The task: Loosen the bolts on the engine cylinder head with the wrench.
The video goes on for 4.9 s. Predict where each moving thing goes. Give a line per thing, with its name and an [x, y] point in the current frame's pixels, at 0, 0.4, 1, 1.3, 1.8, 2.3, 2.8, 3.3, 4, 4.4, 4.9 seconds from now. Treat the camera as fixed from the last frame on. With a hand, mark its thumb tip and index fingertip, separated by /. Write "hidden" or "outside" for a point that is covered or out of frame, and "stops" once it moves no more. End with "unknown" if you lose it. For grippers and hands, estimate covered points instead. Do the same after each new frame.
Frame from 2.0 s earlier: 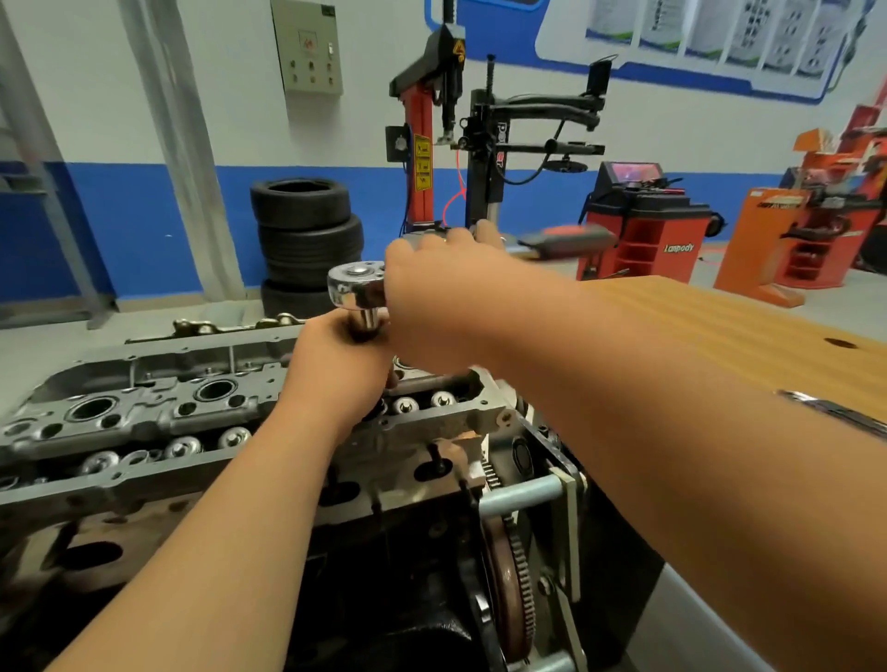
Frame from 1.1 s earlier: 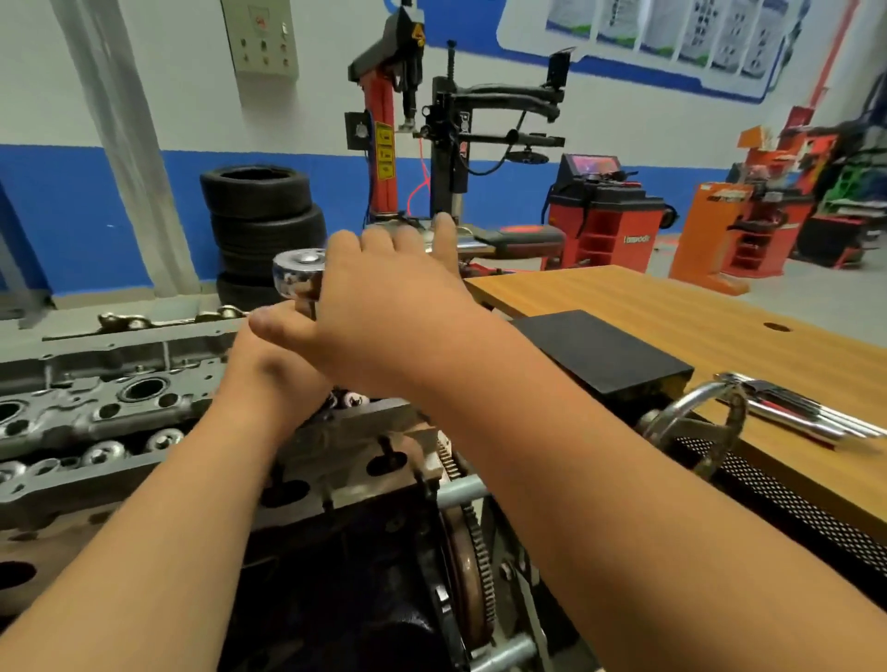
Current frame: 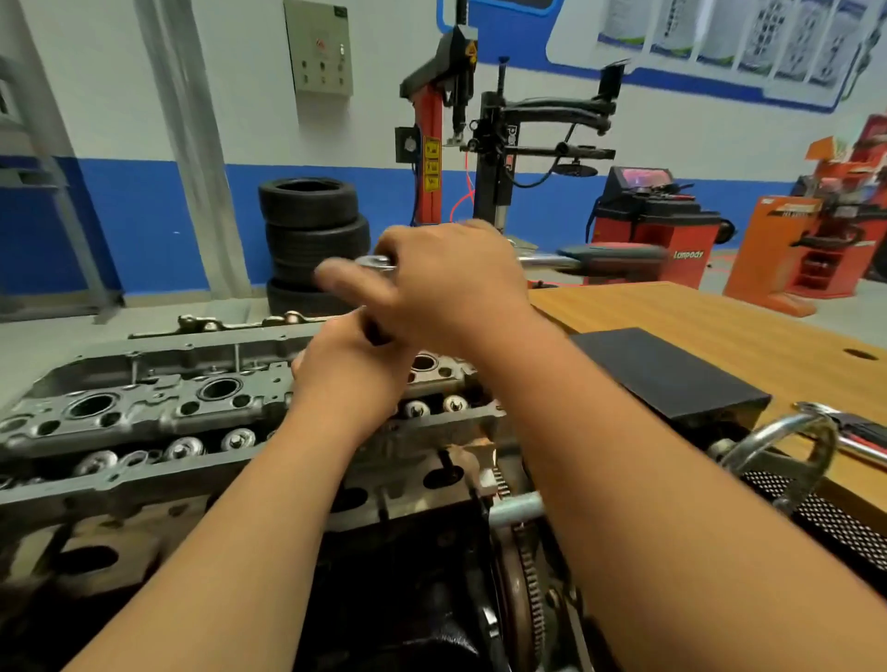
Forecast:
ratchet wrench with red-black handle: [516, 262] [557, 296] [499, 250] [570, 240] [597, 267] [581, 280] [595, 284] [593, 265] [564, 293] [570, 271] [567, 270]
long socket bit: [374, 330] [372, 316] [369, 290] [432, 306] [452, 313] [431, 318] [435, 310] [438, 308] [449, 289] stops
left hand: [403, 325]/[405, 337] [380, 320]/[391, 315] [401, 281]/[391, 329] [409, 322]/[403, 292] [441, 324]/[457, 326] [437, 318]/[433, 335] [457, 319]/[448, 325] [459, 320]/[449, 318] [477, 294]/[473, 290] [484, 276]/[476, 294] [472, 281]/[476, 286]
right hand: [321, 253]/[392, 281] [310, 277]/[403, 273] [328, 246]/[396, 248] [401, 240]/[455, 232] [431, 260]/[470, 257] [442, 270]/[447, 270] [439, 262]/[462, 262] [423, 267]/[464, 258] [557, 317]/[565, 306] [575, 265]/[570, 272] [531, 278]/[532, 268]

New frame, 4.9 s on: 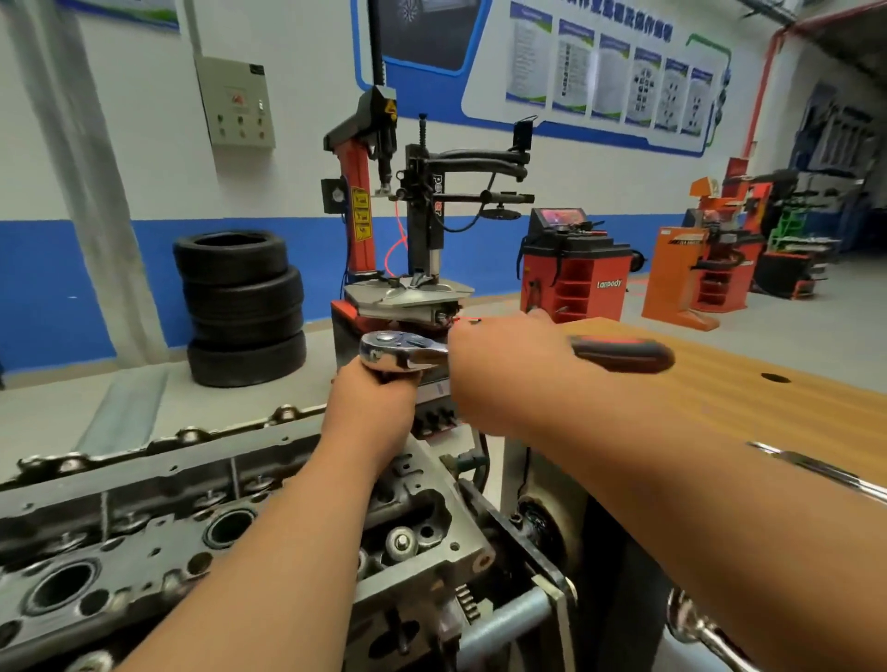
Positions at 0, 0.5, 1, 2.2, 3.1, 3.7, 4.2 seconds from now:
ratchet wrench with red-black handle: [513, 352] [484, 329] [472, 327] [509, 415] [449, 318] [561, 402] [581, 460]
left hand: [410, 367]/[414, 374] [406, 369]/[409, 369] [403, 364]/[408, 379] [390, 381]/[403, 399] [393, 374]/[404, 382] [419, 355]/[406, 373] [346, 322]/[387, 353]
right hand: [475, 362]/[475, 353] [444, 349]/[451, 350] [458, 353]/[445, 326] [471, 401]/[495, 414] [391, 306]/[387, 274] [493, 357]/[501, 363] [561, 373]/[553, 388]

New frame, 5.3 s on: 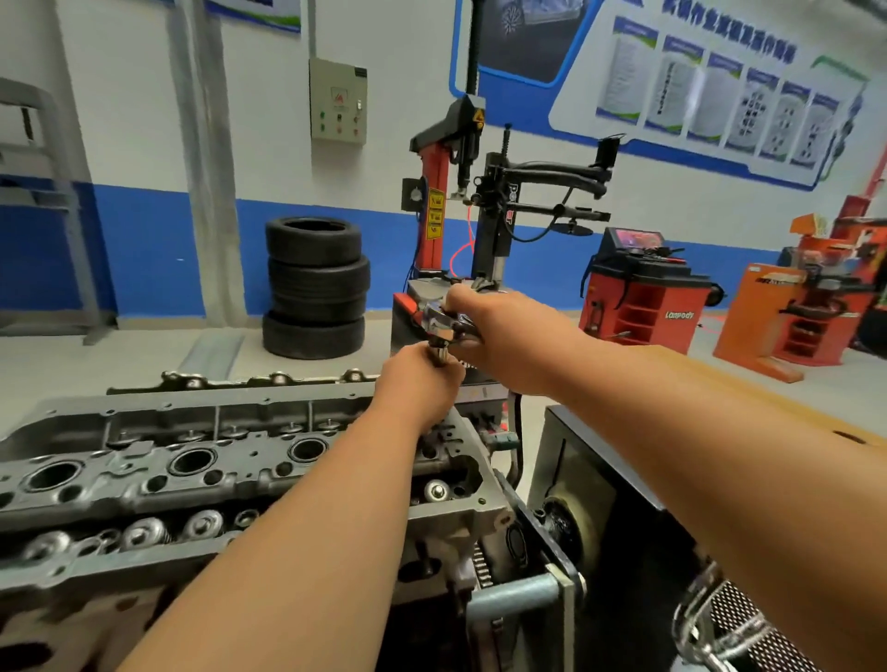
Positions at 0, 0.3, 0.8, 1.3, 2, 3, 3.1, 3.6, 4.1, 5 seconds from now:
ratchet wrench with red-black handle: [520, 353] [536, 345] [553, 351] [561, 379] [542, 333] [527, 331] [539, 333] [562, 353] [582, 398] [577, 353]
left hand: [449, 360]/[453, 379] [451, 368]/[473, 371] [459, 365]/[466, 372] [457, 358]/[459, 375] [464, 353]/[465, 364] [458, 353]/[463, 359] [454, 356]/[460, 361] [444, 350]/[448, 366] stops
right hand: [448, 340]/[446, 310] [459, 346]/[441, 307] [461, 353]/[438, 312] [572, 399]/[556, 383] [532, 337]/[528, 338] [510, 351]/[492, 316] [499, 388]/[492, 319] [528, 399]/[527, 332] [486, 414]/[486, 327] [501, 374]/[492, 316]

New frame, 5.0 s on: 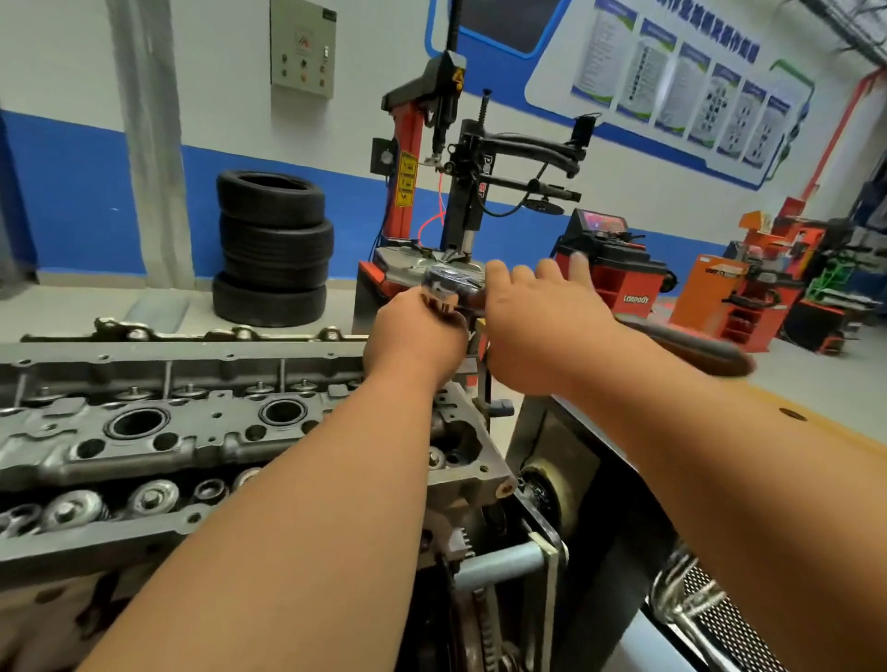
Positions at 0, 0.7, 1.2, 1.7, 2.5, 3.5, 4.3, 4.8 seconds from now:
ratchet wrench with red-black handle: [582, 316] [583, 328] [588, 348] [529, 286] [522, 283] [580, 311] [540, 287] [581, 315]
right hand: [499, 336]/[490, 274] [482, 349]/[488, 290] [515, 379]/[521, 313] [506, 324]/[503, 276] [508, 324]/[490, 254] [493, 320]/[491, 279] [511, 293]/[504, 279] [489, 317]/[493, 293]

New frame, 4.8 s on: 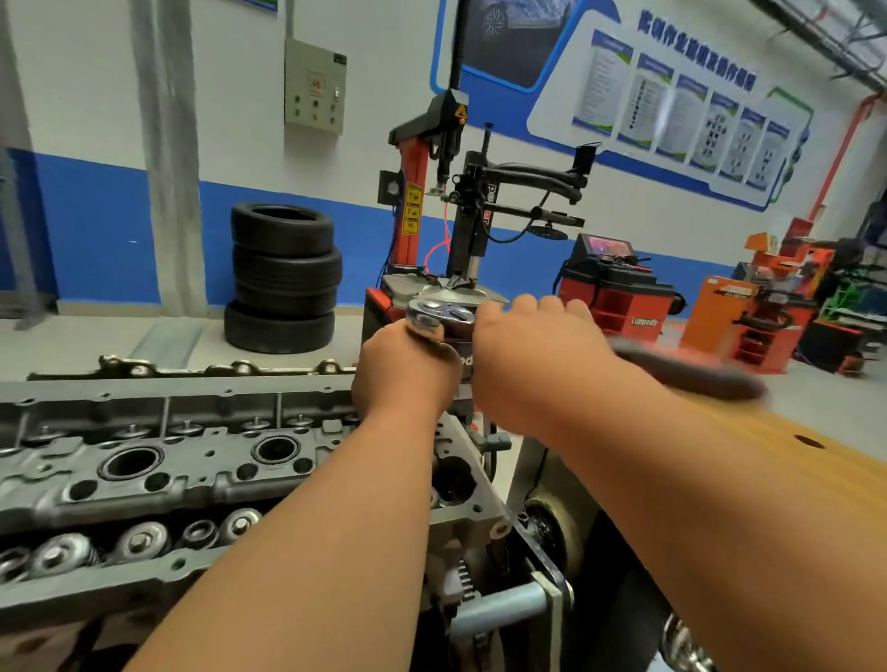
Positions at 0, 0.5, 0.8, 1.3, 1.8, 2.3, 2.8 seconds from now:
ratchet wrench with red-black handle: [575, 346] [578, 371] [556, 381] [554, 343] [563, 330] [543, 325] [570, 369]
right hand: [483, 349]/[487, 326] [544, 394]/[542, 344] [510, 411]/[533, 375] [570, 371]/[565, 352] [600, 353]/[586, 322] [499, 394]/[514, 311] [477, 408]/[491, 327]

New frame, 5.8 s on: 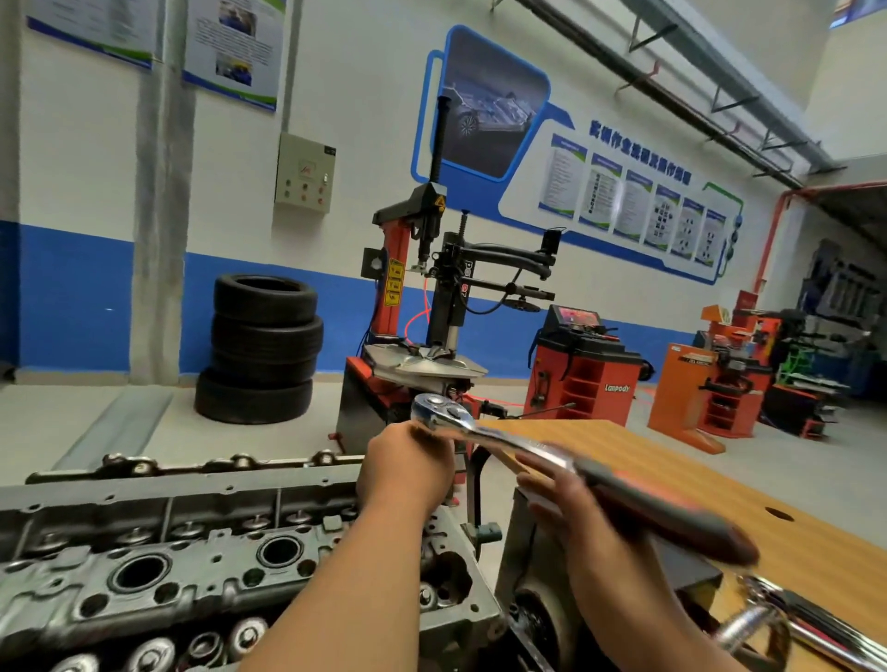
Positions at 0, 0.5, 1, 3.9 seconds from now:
ratchet wrench with red-black handle: [568, 468] [358, 376] [568, 452] [566, 446]
right hand: [500, 419]/[497, 424] [348, 392]/[360, 386] [530, 392]/[494, 411] [521, 386]/[498, 402]

